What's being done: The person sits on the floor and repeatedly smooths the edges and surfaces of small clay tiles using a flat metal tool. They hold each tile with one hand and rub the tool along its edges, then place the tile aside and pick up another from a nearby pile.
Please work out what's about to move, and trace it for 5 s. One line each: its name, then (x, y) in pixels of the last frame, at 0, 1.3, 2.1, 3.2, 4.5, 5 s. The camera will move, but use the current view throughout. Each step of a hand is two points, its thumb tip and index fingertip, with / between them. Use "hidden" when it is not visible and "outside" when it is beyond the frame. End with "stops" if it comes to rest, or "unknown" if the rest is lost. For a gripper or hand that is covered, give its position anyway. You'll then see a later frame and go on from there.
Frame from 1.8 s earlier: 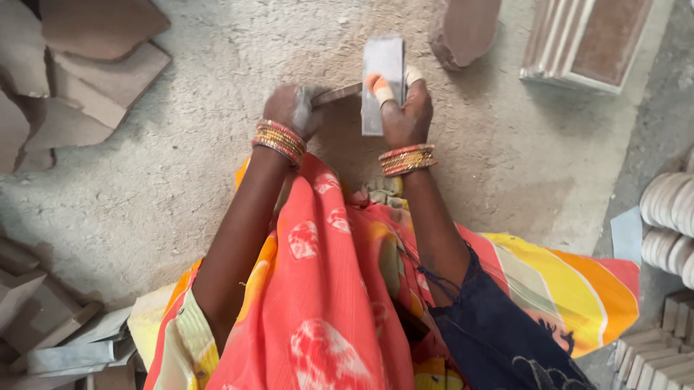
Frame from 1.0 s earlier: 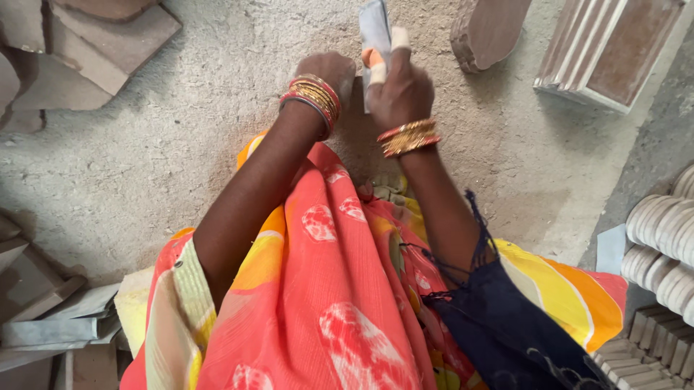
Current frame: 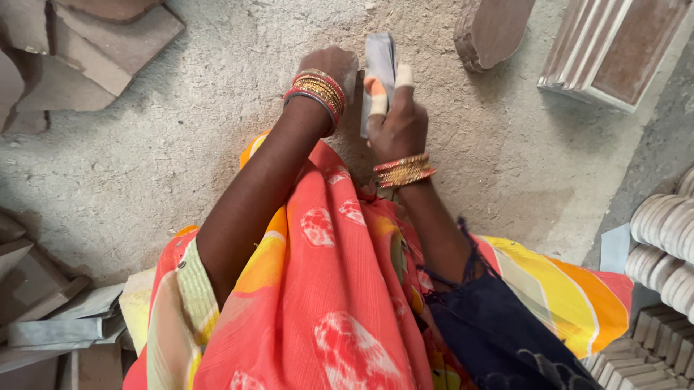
flat grey sanding tool: (378, 83) (401, 65) (392, 84) (385, 60) (400, 127) (379, 94)
small brown clay tile: (357, 89) (370, 72) (368, 80) (355, 79) (358, 84) (358, 91)
left hand: (345, 78)/(340, 76) (345, 83)/(343, 84) (348, 80)/(348, 83) (356, 82)/(350, 80) (356, 92)/(372, 85) (350, 94)/(367, 81)
right hand: (382, 98)/(394, 84) (396, 68)/(407, 60) (392, 82)/(406, 68) (388, 76)/(402, 62) (398, 131)/(410, 125) (377, 119)/(378, 110)

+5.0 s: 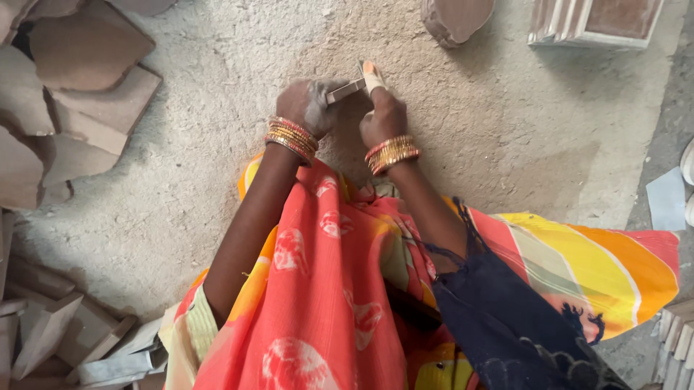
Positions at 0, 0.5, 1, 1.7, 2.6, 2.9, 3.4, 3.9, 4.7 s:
flat grey sanding tool: (367, 89) (360, 97) (350, 105) (374, 88) (354, 122) (344, 90) (343, 100) (389, 83) (368, 80)
small brown clay tile: (344, 92) (342, 98) (333, 104) (344, 94) (325, 100) (325, 104) (327, 104) (344, 97) (335, 88)
left hand: (337, 97)/(351, 79) (347, 107)/(343, 96) (344, 106)/(340, 93) (333, 106)/(351, 82) (337, 96)/(341, 87) (345, 106)/(338, 98) (343, 100)/(340, 95) (331, 107)/(349, 84) (323, 102)/(334, 76)
right hand: (370, 114)/(369, 105) (366, 127)/(364, 108) (363, 133)/(360, 119) (386, 106)/(382, 95) (360, 107)/(376, 83) (350, 92)/(365, 69) (351, 89)/(364, 64) (392, 74)/(403, 63) (375, 83)/(389, 63)

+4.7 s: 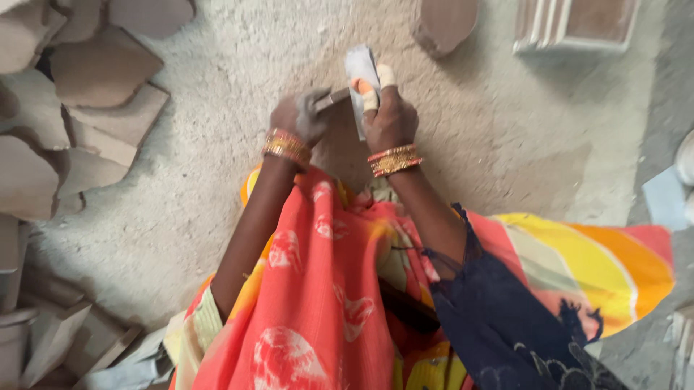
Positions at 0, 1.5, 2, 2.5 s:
flat grey sanding tool: (363, 91) (352, 57) stops
small brown clay tile: (332, 100) (329, 89) (339, 86) (336, 90)
left hand: (321, 114)/(331, 89) (335, 99)/(336, 75) (335, 105)/(337, 74) (338, 99)/(337, 80)
right hand: (369, 94)/(382, 74) (362, 97)/(359, 91) (372, 84)/(370, 79) (373, 82)/(364, 74)

